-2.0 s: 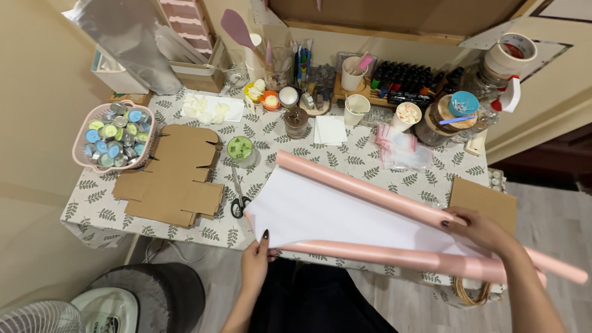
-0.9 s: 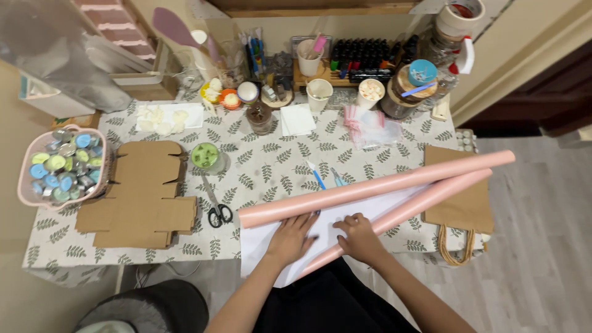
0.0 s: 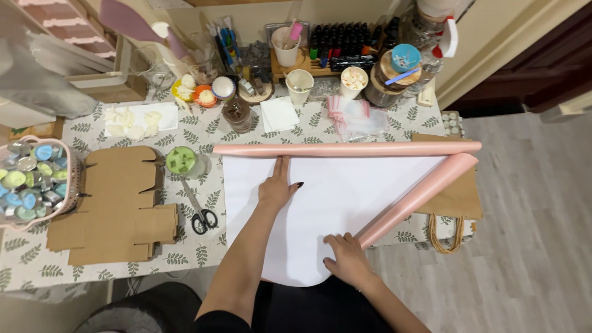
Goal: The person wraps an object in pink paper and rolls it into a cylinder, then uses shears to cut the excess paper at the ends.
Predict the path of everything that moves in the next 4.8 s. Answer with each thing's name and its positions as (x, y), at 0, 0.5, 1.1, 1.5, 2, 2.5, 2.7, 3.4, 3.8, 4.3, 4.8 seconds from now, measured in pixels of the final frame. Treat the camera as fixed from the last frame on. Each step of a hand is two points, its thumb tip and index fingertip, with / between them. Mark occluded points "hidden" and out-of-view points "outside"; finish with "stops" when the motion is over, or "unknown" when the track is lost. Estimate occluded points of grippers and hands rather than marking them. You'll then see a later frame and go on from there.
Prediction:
pink wrapping paper roll: (335, 190) (337, 179) (323, 166) (320, 168) (325, 165) (329, 173) (330, 173) (329, 170) stops
green candle in glass: (184, 162) (184, 162) (175, 156) (172, 158) (235, 179) (228, 174) stops
left hand: (296, 186)/(284, 155) (257, 194)/(246, 172) (196, 170)/(154, 152) (199, 170)/(175, 159) (258, 198)/(239, 173) (242, 230)/(234, 211) (235, 215)/(231, 203) (221, 213)/(222, 196) (220, 212)/(221, 204) (215, 204)/(220, 195) (217, 199)/(220, 190)
right hand: (328, 261)/(326, 242) (290, 212)/(286, 171) (268, 203)/(264, 149) (268, 203)/(266, 150) (267, 205)/(268, 152) (272, 214)/(278, 202) (280, 214)/(279, 194) (282, 200)/(279, 195) (284, 209)/(280, 206) (290, 205)/(284, 200) (285, 194)/(283, 187)

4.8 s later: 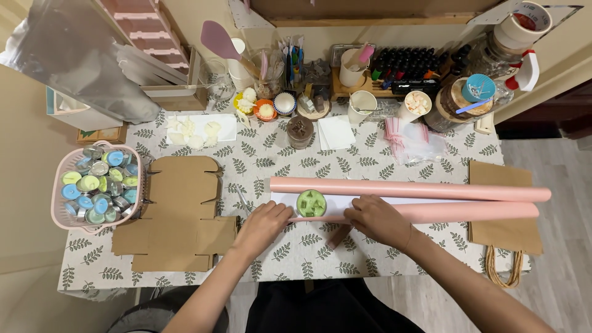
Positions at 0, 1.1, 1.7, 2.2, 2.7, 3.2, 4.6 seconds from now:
pink wrapping paper roll: (402, 202) (399, 207) (395, 214) (390, 215) (393, 212) (394, 215) (374, 220)
green candle in glass: (311, 204) (311, 204) (311, 204) (311, 204) (306, 203) (288, 215) (260, 235)
left hand: (284, 224)/(288, 215) (278, 252)/(282, 244) (317, 272)/(333, 260) (318, 271)/(327, 258) (309, 272)/(310, 267) (267, 235)/(271, 228) (259, 228)/(261, 210)
right hand: (352, 224)/(351, 217) (348, 249)/(351, 243) (353, 247)/(357, 249) (321, 229)/(327, 197) (302, 220)/(311, 188) (301, 236)/(299, 194) (285, 242)/(272, 211)

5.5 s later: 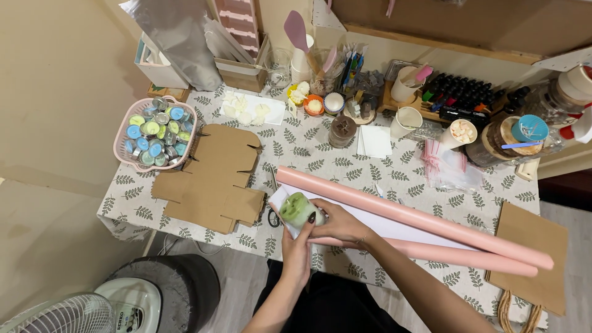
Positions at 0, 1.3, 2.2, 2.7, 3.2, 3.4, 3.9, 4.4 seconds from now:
green candle in glass: (302, 212) (366, 178) (299, 190) (302, 188) (301, 188) (304, 189) (309, 191) (313, 185)
left hand: (310, 223)/(300, 209) (322, 238)/(328, 212) (323, 241)/(330, 227) (323, 240)/(330, 228) (321, 240)/(331, 225) (317, 238)/(330, 223) (319, 239)/(331, 224) (318, 232)/(324, 221)
right hand: (309, 233)/(306, 204) (356, 199)/(367, 172) (310, 204)/(304, 181) (311, 203)/(307, 180) (314, 197)/(308, 179) (316, 198)/(308, 180) (322, 202)/(314, 182) (321, 203)/(318, 177)

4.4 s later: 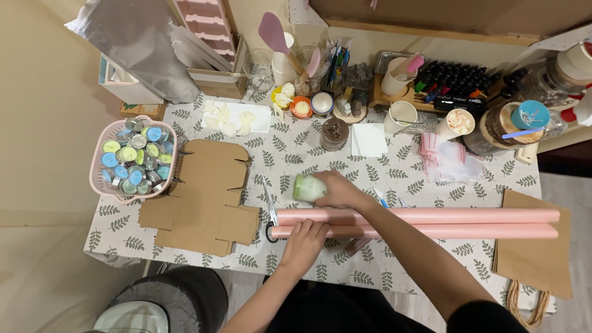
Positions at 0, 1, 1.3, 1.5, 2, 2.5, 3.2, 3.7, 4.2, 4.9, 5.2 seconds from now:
pink wrapping paper roll: (414, 224) (418, 226) (417, 238) (414, 249) (418, 259) (415, 258) (413, 254) (418, 261) (352, 246) (282, 148) (273, 100)
green candle in glass: (310, 189) (356, 177) stops
blue craft knife: (381, 198) (381, 198) (381, 198) (381, 198) (381, 198) (384, 203) (401, 161) (417, 120) stops
left hand: (319, 239)/(325, 227) (366, 249)/(353, 233) (363, 245)/(366, 234) (362, 254)/(375, 251) (364, 261)/(368, 252) (363, 253)/(368, 238) (361, 252)/(350, 234) (362, 259)/(356, 229) (249, 187)/(257, 174) outside outside
right hand: (319, 207)/(313, 179) (386, 220)/(383, 209) (384, 225)/(379, 216) (383, 243)/(376, 234) (452, 294)/(432, 264) (383, 210)/(391, 204) (404, 121)/(414, 114) (384, 265)/(368, 237) (353, 272)/(352, 245) (293, 215)/(303, 179) (264, 182)/(279, 132)

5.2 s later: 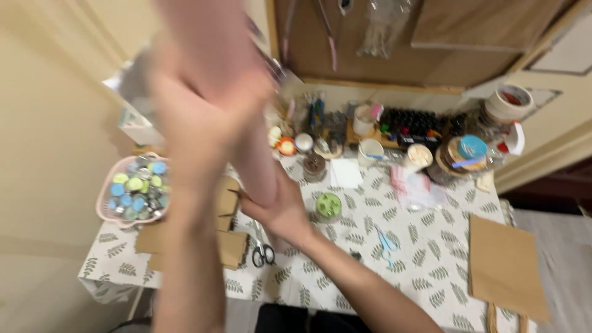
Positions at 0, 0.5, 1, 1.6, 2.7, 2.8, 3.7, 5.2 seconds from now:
pink wrapping paper roll: (242, 134) (229, 119) (166, 217) (197, 229) (197, 221) (199, 219) (180, 218) (181, 220)
left hand: (260, 81)/(230, 40) (259, 150)/(246, 135) (106, 192)/(116, 194) (116, 218)/(127, 222) (124, 210)/(143, 207) (130, 207)/(149, 211) (207, 212)/(214, 215) (186, 201)/(192, 212)
right hand: (241, 199)/(255, 162) (240, 213)/(252, 183) (291, 252)/(291, 229) (397, 225)/(387, 224) (383, 230)/(371, 230) (379, 231)/(365, 227) (348, 254)/(332, 258) (334, 291)/(330, 270)

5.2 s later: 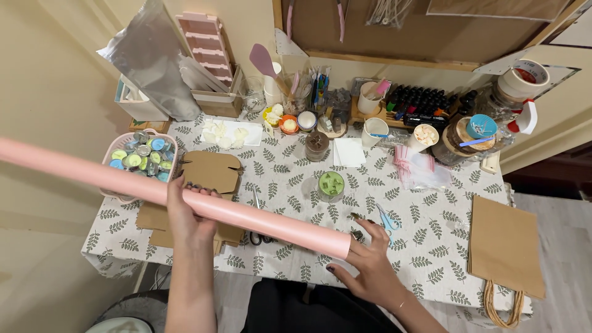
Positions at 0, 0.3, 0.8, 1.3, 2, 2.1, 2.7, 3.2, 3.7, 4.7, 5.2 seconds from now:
pink wrapping paper roll: (176, 196) (175, 195) (166, 200) (174, 204) (177, 203) (177, 207) (156, 216) (165, 219) (179, 230) (144, 222) (147, 217)
black-handled shears: (260, 231) (260, 231) (260, 231) (260, 231) (260, 231) (260, 231) (260, 231) (260, 231) (260, 231) (218, 235) (178, 216)
left hand: (181, 177)/(187, 189) (172, 176)/(184, 184) (161, 181)/(175, 193) (161, 185)/(176, 193) (186, 190)/(196, 193) (192, 194)/(200, 194) (248, 207)/(256, 200) (241, 207)/(250, 200) (231, 214)/(238, 211) (192, 201)/(201, 197) (199, 195)/(208, 193)
right hand: (333, 266)/(329, 246) (333, 253)/(323, 249) (330, 243)/(314, 246) (337, 244)/(326, 238) (358, 225)/(346, 228) (359, 223)/(348, 227) (335, 220)/(347, 205) (315, 209)/(310, 207) (304, 200)/(299, 197) (274, 255)/(269, 255) (244, 254)/(245, 252)

